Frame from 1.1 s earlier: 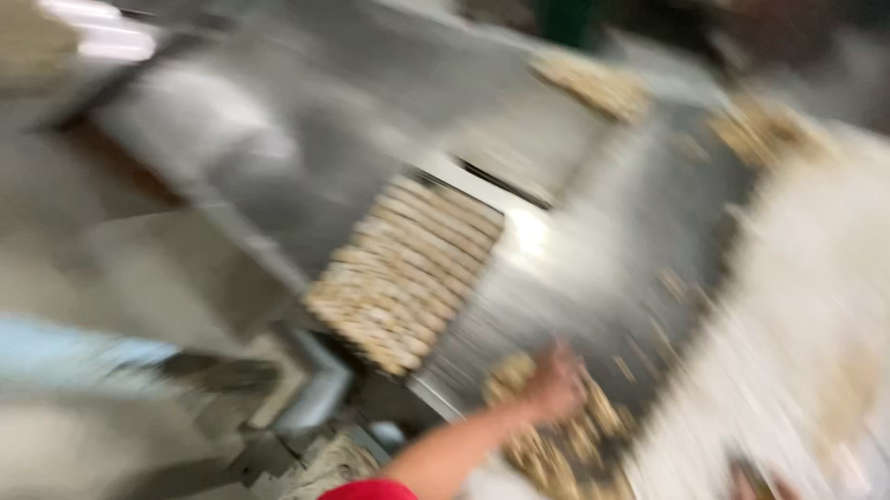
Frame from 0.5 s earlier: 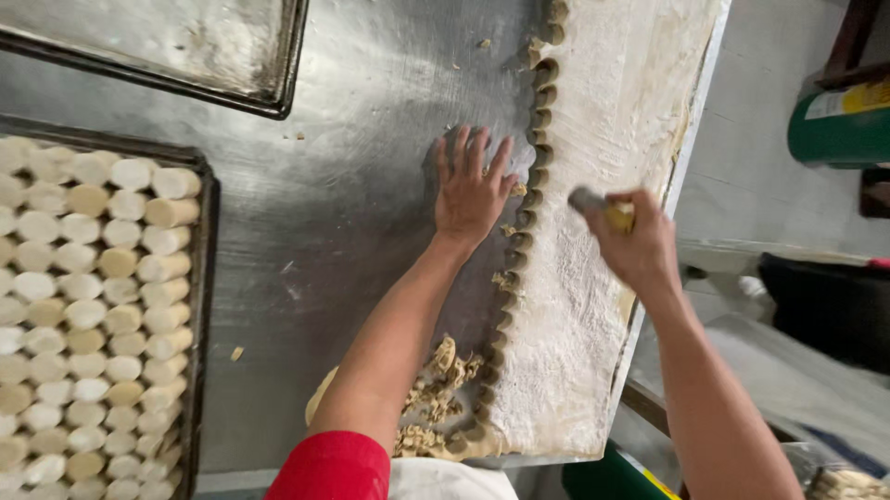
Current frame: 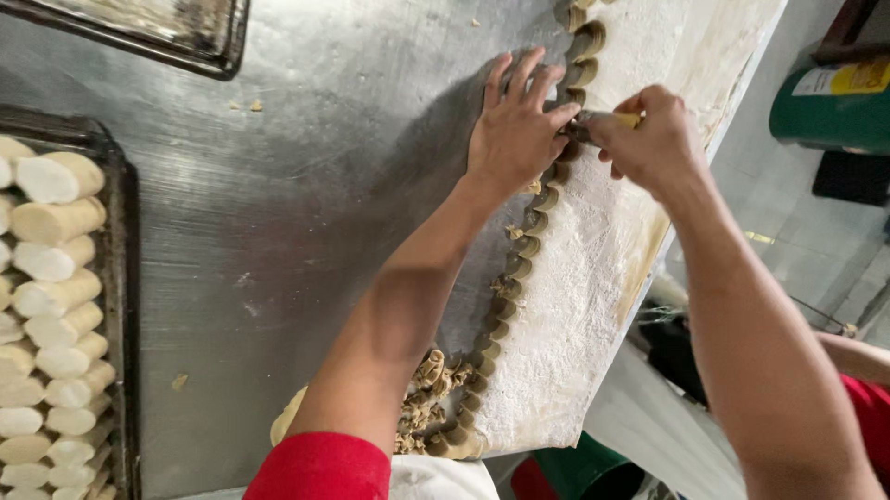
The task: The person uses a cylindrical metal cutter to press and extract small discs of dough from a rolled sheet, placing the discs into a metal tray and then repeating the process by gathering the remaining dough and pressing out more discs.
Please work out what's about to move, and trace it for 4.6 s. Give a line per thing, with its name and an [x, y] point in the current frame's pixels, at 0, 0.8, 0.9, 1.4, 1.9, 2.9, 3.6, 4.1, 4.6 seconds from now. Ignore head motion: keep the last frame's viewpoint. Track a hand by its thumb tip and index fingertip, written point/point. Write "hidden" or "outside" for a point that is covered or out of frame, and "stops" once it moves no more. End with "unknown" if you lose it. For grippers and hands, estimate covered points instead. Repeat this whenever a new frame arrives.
cylindrical metal dough cutter: [601, 125] [602, 126] [617, 104] [624, 99] [594, 95] [606, 44] [659, 399] [593, 434] hidden
small stack of dough discs: hidden hidden hidden hidden hidden hidden [527, 363] [447, 403] outside
left hand: [562, 143]/[572, 110] [547, 121]/[566, 101] [557, 108]/[589, 78] [580, 127]/[589, 86] [554, 106]/[559, 87] [564, 75]/[579, 40] [524, 279]/[551, 267] [437, 377]/[468, 367] outside
right hand: [600, 125]/[620, 123] [592, 124]/[607, 115] [605, 110]/[628, 98] [612, 99]/[638, 82] [593, 86]/[607, 82] [601, 43]/[611, 47] [639, 412]/[695, 376] [608, 448]/[629, 427] [476, 463]/[493, 459]

